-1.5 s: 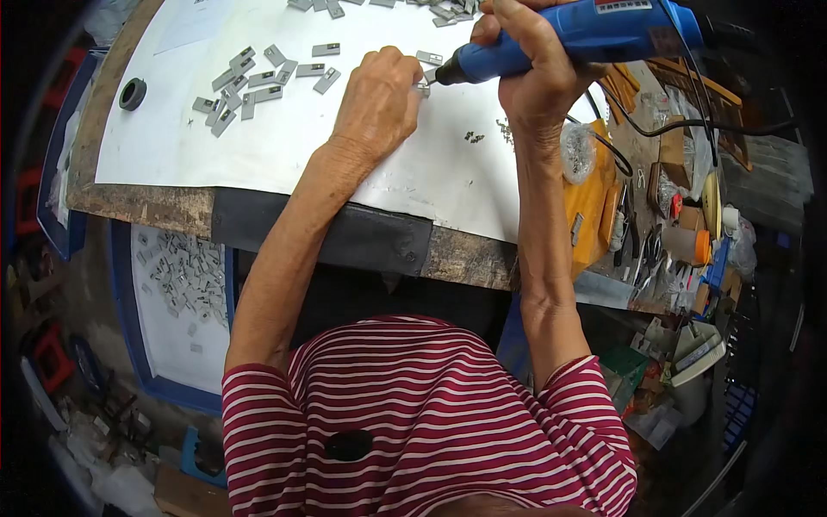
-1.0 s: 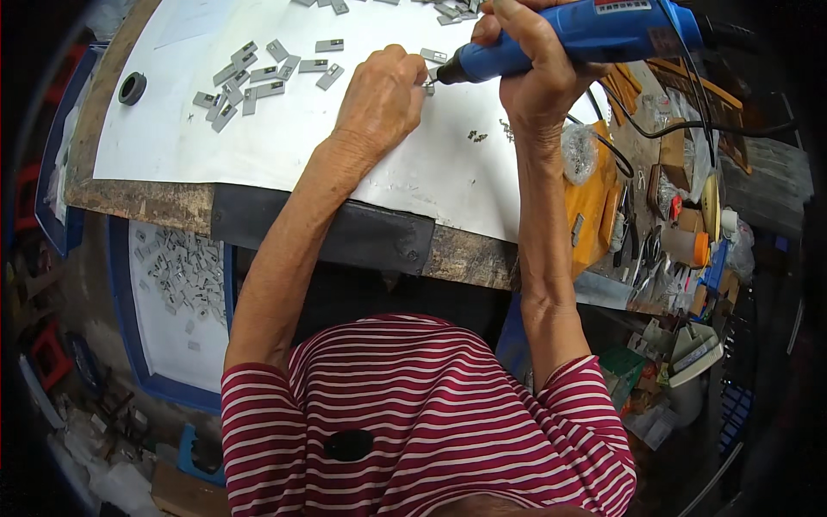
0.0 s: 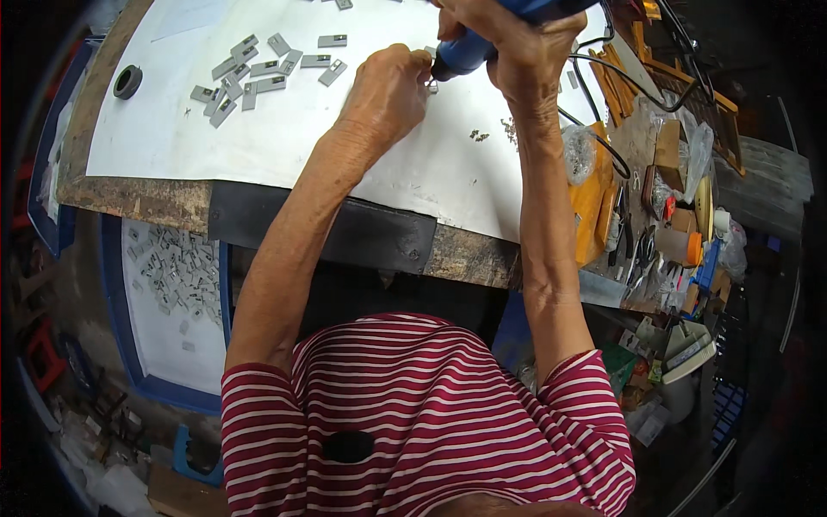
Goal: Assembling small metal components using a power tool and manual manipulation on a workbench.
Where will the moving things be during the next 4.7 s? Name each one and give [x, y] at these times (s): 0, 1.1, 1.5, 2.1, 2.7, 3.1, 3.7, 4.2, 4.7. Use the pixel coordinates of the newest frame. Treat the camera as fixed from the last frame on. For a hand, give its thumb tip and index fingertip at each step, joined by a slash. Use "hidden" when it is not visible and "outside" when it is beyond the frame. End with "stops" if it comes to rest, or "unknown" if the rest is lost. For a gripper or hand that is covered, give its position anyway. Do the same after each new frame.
blue electric screwdriver: [507, 16] [510, 14] [519, 15] [520, 15] [622, 39] [633, 66] [626, 103] [621, 101] [641, 100]
small grey rectangular component: [430, 88] [435, 90] [433, 89] [431, 89] [433, 87] [425, 89] [418, 82] [385, 64] [386, 67]
left hand: [420, 81]/[427, 69] [421, 85]/[427, 73] [420, 85]/[428, 71] [418, 84]/[424, 77] [420, 89]/[412, 81] [418, 88]/[411, 80] [415, 90]/[420, 73] [378, 72]/[390, 52] [462, 112]/[458, 92]
right hand: outside outside outside [467, 8]/outside [548, 11]/outside [580, 34]/[599, 20] [587, 73]/[606, 60] [585, 72]/[595, 64] [610, 60]/[614, 55]

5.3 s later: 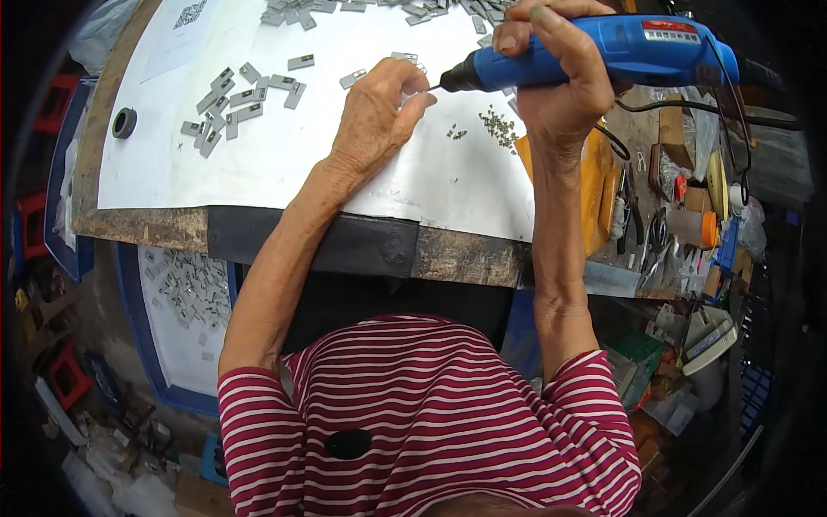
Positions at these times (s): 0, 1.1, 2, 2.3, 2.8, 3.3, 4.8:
blue electric screwdriver: [594, 54] [585, 57] [590, 59] [594, 61] [628, 72] [634, 72] outside
small grey rectangular component: [420, 70] [420, 70] [420, 70] [417, 71] [412, 73] [409, 78] [415, 91]
left hand: [428, 99]/[418, 89] [427, 103]/[421, 94] [423, 98]/[420, 94] [425, 100]/[424, 86] [396, 81]/[400, 65] [397, 85]/[395, 76] [402, 92]/[400, 79]
right hand: [547, 17]/[562, 5] [538, 23]/[551, 9] [572, 37]/[580, 19] [552, 23]/[566, 11] [606, 29]/[609, 13] [598, 31]/[613, 22] outside

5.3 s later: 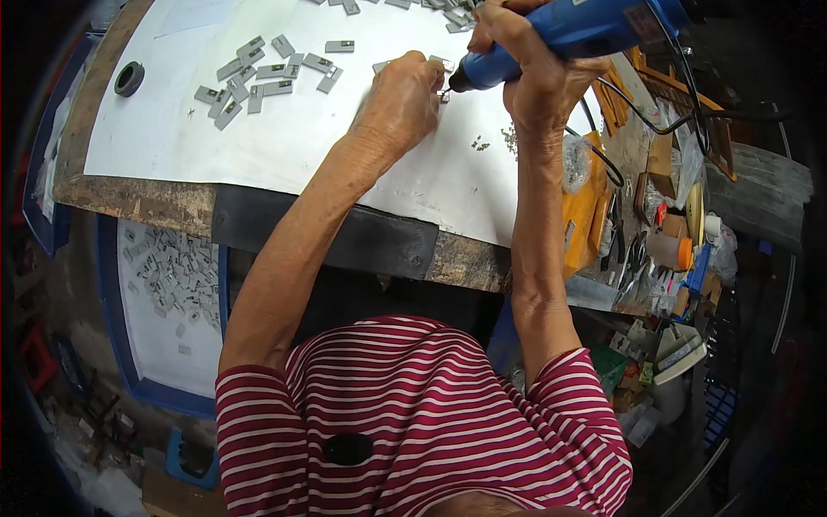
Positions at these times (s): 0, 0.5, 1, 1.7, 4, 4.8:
blue electric screwdriver: [574, 33] [575, 35] [566, 33] [564, 37] [591, 43] [626, 115]
small grey rectangular component: [442, 97] [447, 98] [447, 98] [446, 97] [444, 97] [402, 70]

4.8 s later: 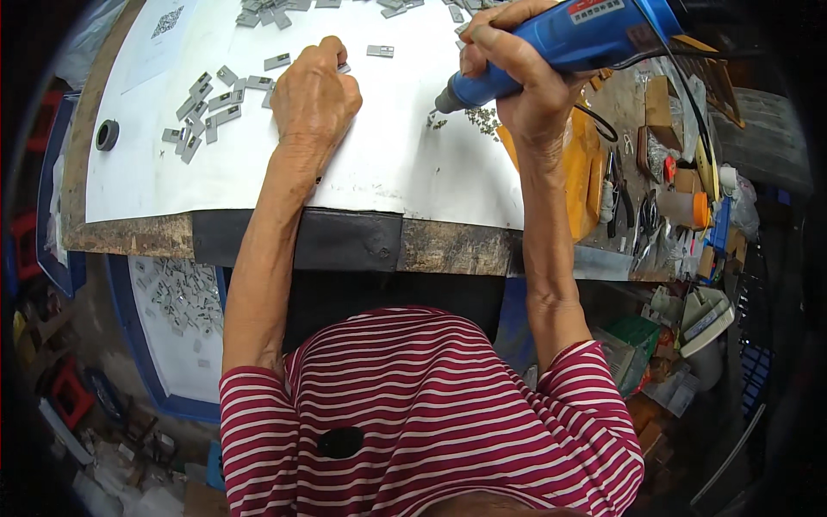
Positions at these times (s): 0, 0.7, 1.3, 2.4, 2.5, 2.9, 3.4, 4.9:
blue electric screwdriver: [558, 45] [582, 60] [580, 53] [575, 59] [576, 60] [578, 61] [578, 59] outside
small grey rectangular component: [342, 69] [324, 70] stops
small grey rectangular component: [380, 50] [380, 50] [380, 50] [380, 50] [380, 50] [380, 50] [380, 50] [402, 73]
left hand: [333, 78]/[334, 63] [405, 108]/[413, 84] [412, 100]/[404, 90] [410, 102]/[408, 94] [411, 102]/[408, 94] [410, 101]/[409, 93] [408, 101]/[407, 93] [392, 79]/[393, 66]
right hand: [499, 40]/[522, 23] [545, 38]/[545, 21] [550, 30]/[548, 15] [540, 35]/[536, 20] [537, 38]/[535, 22] [540, 42]/[540, 22] [541, 38]/[537, 18] outside

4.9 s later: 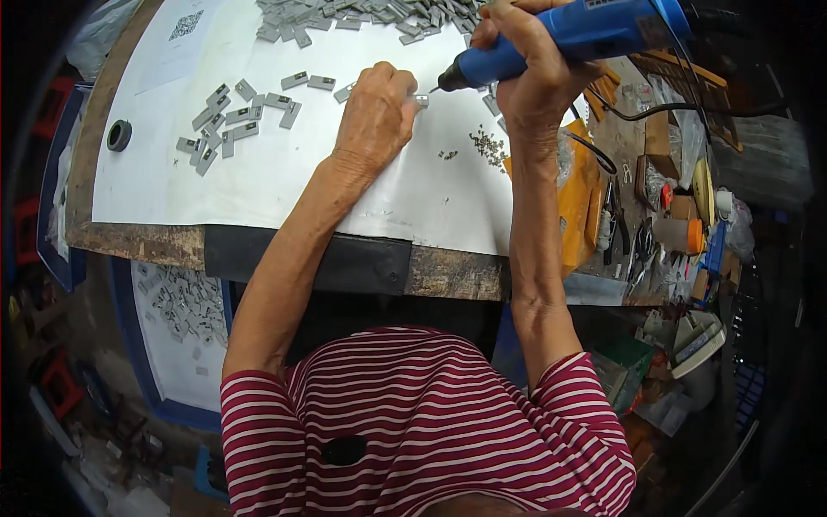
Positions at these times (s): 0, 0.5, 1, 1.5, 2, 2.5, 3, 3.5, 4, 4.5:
blue electric screwdriver: [569, 36] [541, 33] [531, 33] [516, 31] [508, 28] [505, 27] [508, 29] [611, 94] [607, 203] [586, 223]
small bunch of grey rectangular components: [229, 121] [229, 121] [229, 121] [229, 121] [229, 121] [229, 121] [229, 121] [229, 121] [229, 121] [203, 138]
left hand: [408, 106]/[410, 92] [408, 101]/[408, 93] [408, 102]/[408, 92] [408, 101]/[411, 90] [408, 101]/[410, 87] [408, 105]/[409, 87] [411, 102]/[411, 99] [415, 109]/[425, 95] [355, 90]/[351, 80] [287, 91]/[289, 79]
right hand: [534, 15]/[525, 11] [497, 13]/[490, 10] [500, 25]/[496, 19] [458, 12]/[467, 7] [446, 20]/outside [436, 24]/outside [434, 30]/outside [570, 76]/[573, 48] [584, 198]/[593, 166] [569, 217]/[572, 189]

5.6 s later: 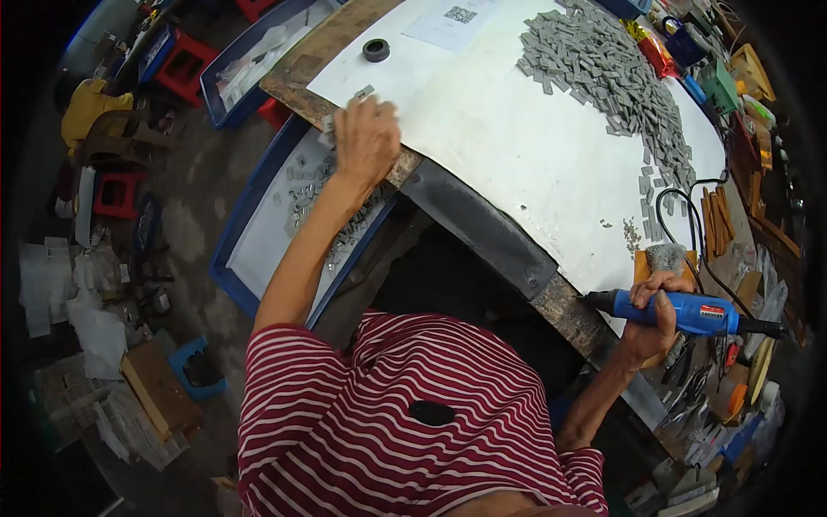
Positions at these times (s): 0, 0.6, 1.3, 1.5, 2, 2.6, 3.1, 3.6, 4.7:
blue electric screwdriver: [669, 310] [667, 312] [670, 323] [665, 331] [655, 371] [748, 375] hidden [733, 269] [717, 258]
small bunch of grey rectangular components: [349, 116] [355, 207] [355, 207] [355, 207] hidden hidden hidden hidden hidden
left hand: [392, 123]/[390, 110] [362, 108]/[369, 101] [361, 163]/[359, 158] [337, 171]/[337, 165] [378, 169]/[384, 156] [561, 203]/[575, 199] [556, 204]/[565, 201] [548, 207]/[559, 206] [613, 203]/[625, 203]
right hand: [661, 299]/[670, 284] [662, 301]/[671, 286] [657, 313]/[670, 296] [658, 323]/[669, 304] [632, 361]/[648, 344] [728, 370]/[738, 348] unknown

